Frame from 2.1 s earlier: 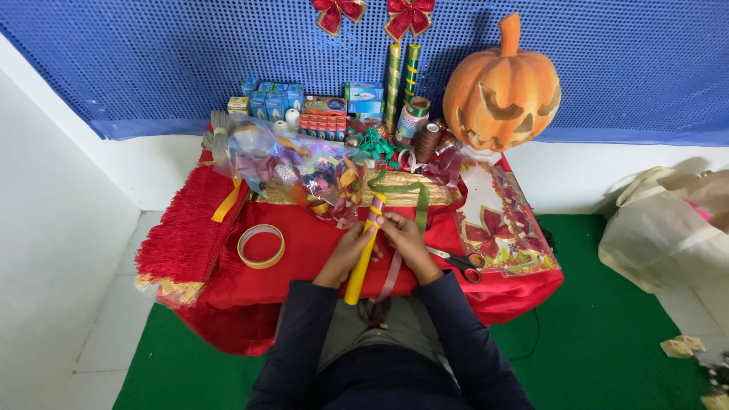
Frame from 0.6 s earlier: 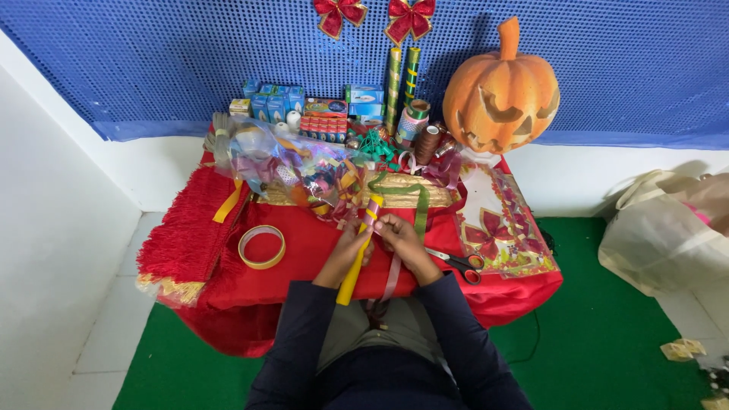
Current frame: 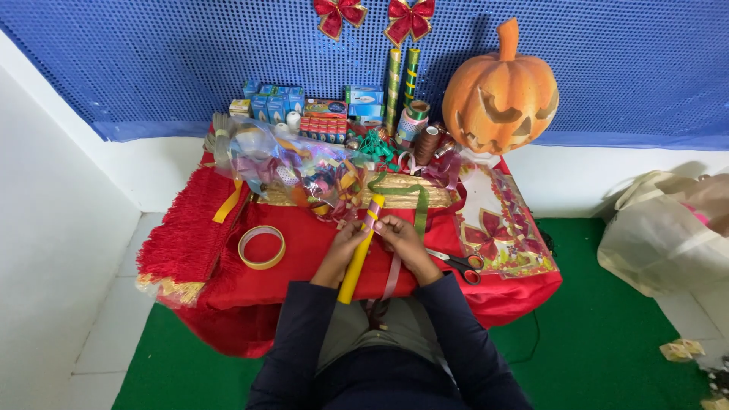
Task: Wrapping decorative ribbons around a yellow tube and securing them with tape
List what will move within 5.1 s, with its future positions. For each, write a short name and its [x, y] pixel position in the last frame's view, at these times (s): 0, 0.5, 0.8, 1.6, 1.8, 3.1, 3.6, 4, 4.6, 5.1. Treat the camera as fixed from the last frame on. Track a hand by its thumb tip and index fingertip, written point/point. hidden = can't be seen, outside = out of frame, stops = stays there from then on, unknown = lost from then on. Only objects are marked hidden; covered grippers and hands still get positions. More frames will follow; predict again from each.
pink satin ribbon: [395, 264] [397, 260] [399, 256] [409, 256] [408, 260] [405, 256] [403, 258] stops
left hand: [369, 229]/[369, 225] [361, 226]/[364, 220] [373, 234]/[372, 223] [386, 247]/[369, 214] [384, 245]/[366, 211] [372, 236]/[370, 219] [371, 231]/[375, 225] [375, 233]/[374, 227] [366, 229]/[374, 228] [364, 230]/[366, 217]
right hand: [374, 222]/[376, 228] [383, 217]/[382, 222] [388, 215]/[386, 220] [419, 200]/[427, 193] [410, 203]/[411, 198] [391, 214]/[392, 208] [388, 219]/[390, 204] [386, 221]/[389, 205] [380, 228]/[386, 206] [378, 229]/[385, 205]

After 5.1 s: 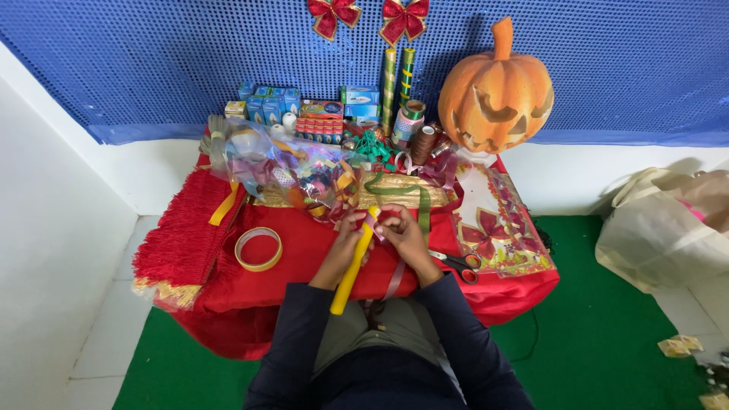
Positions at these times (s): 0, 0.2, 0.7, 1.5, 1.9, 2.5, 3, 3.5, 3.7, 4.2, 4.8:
left hand: [362, 231]/[364, 218] [360, 229]/[360, 218] [361, 223]/[368, 220] [362, 224]/[370, 222] [359, 223]/[367, 219] [360, 223]/[369, 219] [360, 221]/[374, 229] [365, 221]/[374, 233] [365, 221]/[375, 228] [362, 224]/[373, 222] [362, 224]/[375, 228]
right hand: [376, 229]/[383, 206] [376, 229]/[383, 205] [378, 231]/[384, 206] [373, 235]/[377, 213] [371, 235]/[373, 229] [370, 236]/[372, 229] [369, 238]/[375, 202] stops

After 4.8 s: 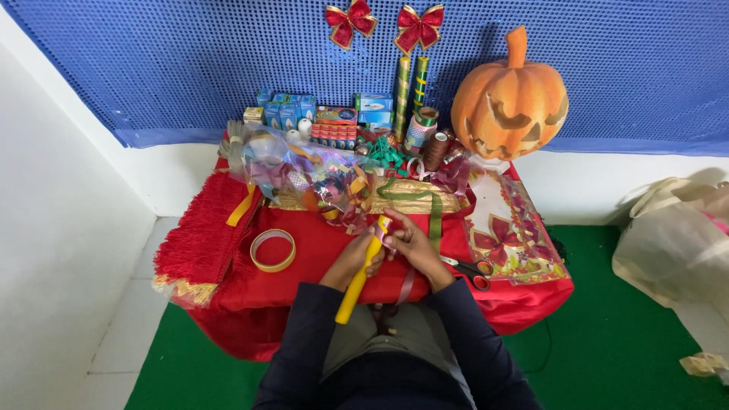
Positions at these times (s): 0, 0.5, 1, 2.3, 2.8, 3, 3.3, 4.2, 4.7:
left hand: [374, 228]/[387, 232] [369, 229]/[381, 240] [363, 223]/[388, 238] [379, 238]/[364, 218] [372, 232]/[362, 213] [371, 234]/[361, 214] [369, 234]/[357, 210] [364, 229]/[360, 213] [375, 228]/[374, 220]

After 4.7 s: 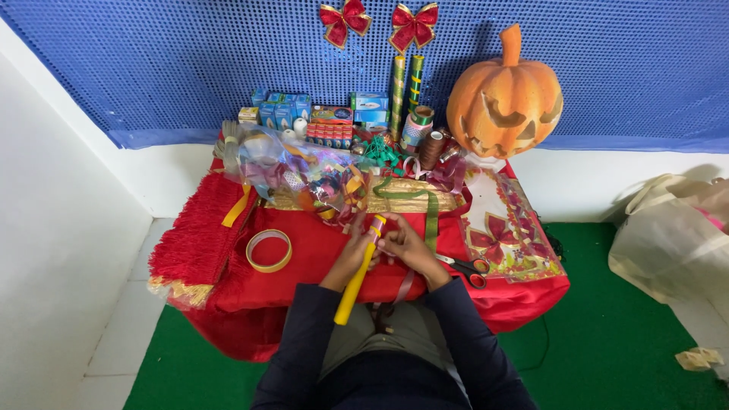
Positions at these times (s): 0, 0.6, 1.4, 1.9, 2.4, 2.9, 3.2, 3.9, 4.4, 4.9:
yellow tube: [360, 270] [368, 266] [370, 257] [369, 253] [367, 252] [373, 258] [373, 256] [374, 247] stops
pink satin ribbon: [409, 274] [411, 273] [409, 267] [408, 265] [408, 265] [408, 266] [408, 265] [405, 256] stops
left hand: [373, 226]/[372, 219] [381, 242]/[364, 215] [387, 245]/[361, 210] [374, 236]/[360, 212] [367, 233]/[359, 216] [372, 236]/[367, 219] [373, 234]/[374, 219] [384, 239]/[381, 232] [379, 234]/[381, 231] [375, 235]/[381, 237]
right hand: [379, 243]/[382, 215] [383, 241]/[380, 227] [387, 230]/[386, 218] [385, 230]/[386, 227] [384, 232]/[385, 231] [383, 235]/[379, 230] [384, 234]/[380, 229] [389, 229]/[388, 221] [388, 230]/[388, 225] [385, 232]/[387, 232]

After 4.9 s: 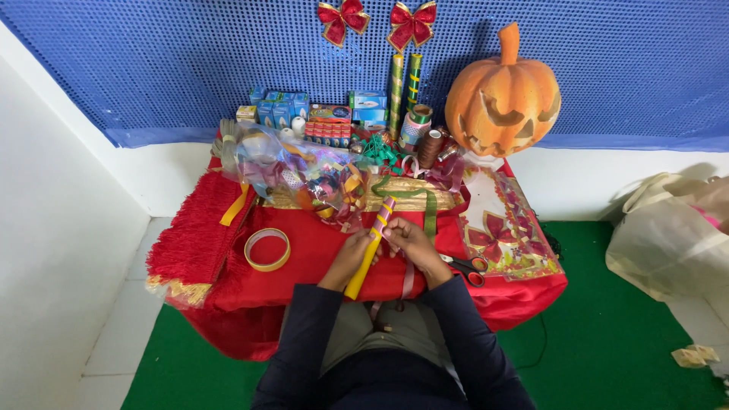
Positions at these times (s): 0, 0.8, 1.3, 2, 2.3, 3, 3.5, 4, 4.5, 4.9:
pink satin ribbon: [401, 254] [396, 252] [394, 250] [389, 237] [386, 233] [386, 231] stops
left hand: [374, 233]/[380, 236] [369, 233]/[373, 241] [369, 237]/[372, 222] [386, 243]/[372, 224] [383, 241]/[365, 220] [382, 238]/[378, 218] [373, 233]/[367, 214] [379, 235]/[375, 220] [380, 238]/[369, 216] [379, 237]/[369, 216]

